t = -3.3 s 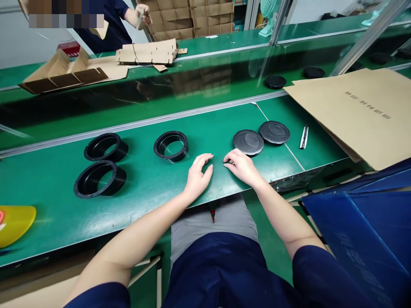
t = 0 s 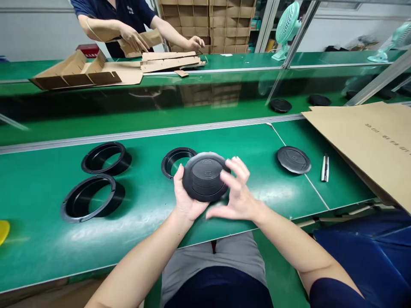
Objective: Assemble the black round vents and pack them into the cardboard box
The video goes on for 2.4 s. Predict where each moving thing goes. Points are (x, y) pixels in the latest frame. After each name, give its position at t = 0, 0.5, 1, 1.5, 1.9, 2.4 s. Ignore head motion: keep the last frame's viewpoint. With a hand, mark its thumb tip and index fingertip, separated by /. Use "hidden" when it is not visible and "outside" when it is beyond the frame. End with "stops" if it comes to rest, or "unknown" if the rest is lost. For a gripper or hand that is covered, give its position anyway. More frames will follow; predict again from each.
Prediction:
black round vent: (206, 177) (213, 180) (215, 182) (214, 181) (216, 184) (184, 160)
left hand: (183, 164)/(207, 160) (193, 165)/(215, 163) (197, 165)/(217, 166) (194, 164)/(217, 164) (198, 167)/(218, 167) (235, 217)/(239, 213)
right hand: (209, 210)/(226, 172) (223, 185)/(218, 167) (226, 177)/(215, 176) (241, 173)/(223, 161) (215, 211)/(210, 170) (182, 181)/(182, 144)

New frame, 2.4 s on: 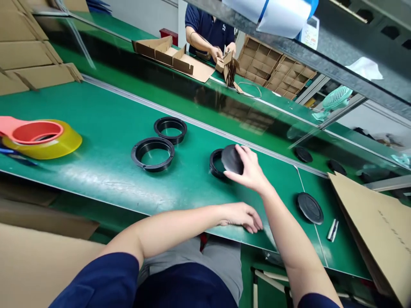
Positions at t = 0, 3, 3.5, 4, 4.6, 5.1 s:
black round vent: (303, 154) (303, 154) (303, 154) (289, 146) (233, 165) (241, 177)
left hand: (256, 225)/(261, 224) (131, 161)/(131, 140) unknown
right hand: (226, 175)/(237, 147) (222, 179)/(223, 178) (265, 148)/(266, 150) (296, 148)/(294, 149) (236, 183)/(231, 180) (253, 177)/(247, 169)

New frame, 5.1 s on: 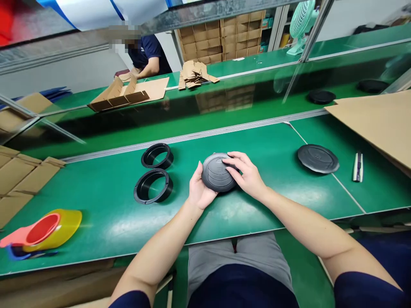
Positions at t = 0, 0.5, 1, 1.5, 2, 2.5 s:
black round vent: (220, 173) (223, 175) (221, 173) (212, 171) (226, 170) (235, 163)
black plastic ring: (153, 187) (153, 187) (153, 187) (153, 187) (153, 187) (173, 178)
left hand: (201, 161)/(215, 155) (202, 160)/(219, 156) (198, 159)/(222, 160) (193, 160)/(216, 159) (196, 183)/(189, 163) (181, 191)/(157, 171)
right hand: (228, 168)/(221, 161) (229, 166)/(222, 169) (235, 157)/(223, 165) (221, 185)/(213, 170) (223, 184)/(224, 152) (229, 170)/(230, 144)

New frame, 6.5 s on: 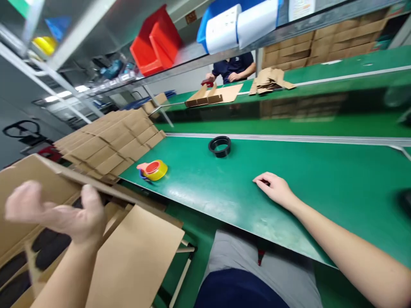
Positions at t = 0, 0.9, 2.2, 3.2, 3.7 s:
black round vent: (406, 203) (407, 190) (287, 170) (290, 169) (282, 174)
right hand: (259, 181)/(255, 185) (374, 197)/outside (272, 193)/(295, 154) (321, 165)/(292, 163) (271, 197)/(276, 163)

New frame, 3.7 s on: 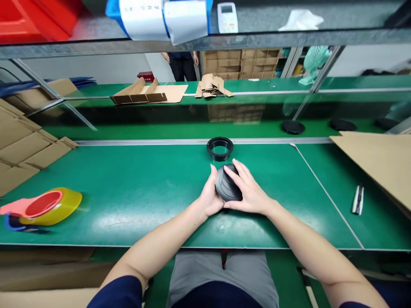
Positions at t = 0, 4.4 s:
left hand: (211, 163)/(235, 169) outside
right hand: (222, 206)/(223, 171) outside

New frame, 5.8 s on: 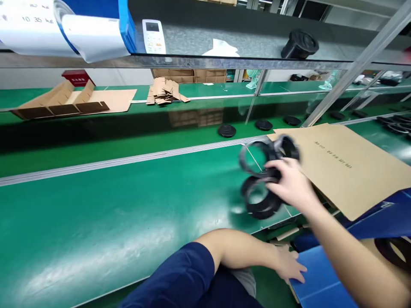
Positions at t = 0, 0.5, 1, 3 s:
bunch of black plastic rings: (267, 175) hidden hidden (172, 186)
bunch of black plastic rings: outside outside outside (236, 169)
blue corrugated plastic box: (360, 261) outside outside (376, 241)

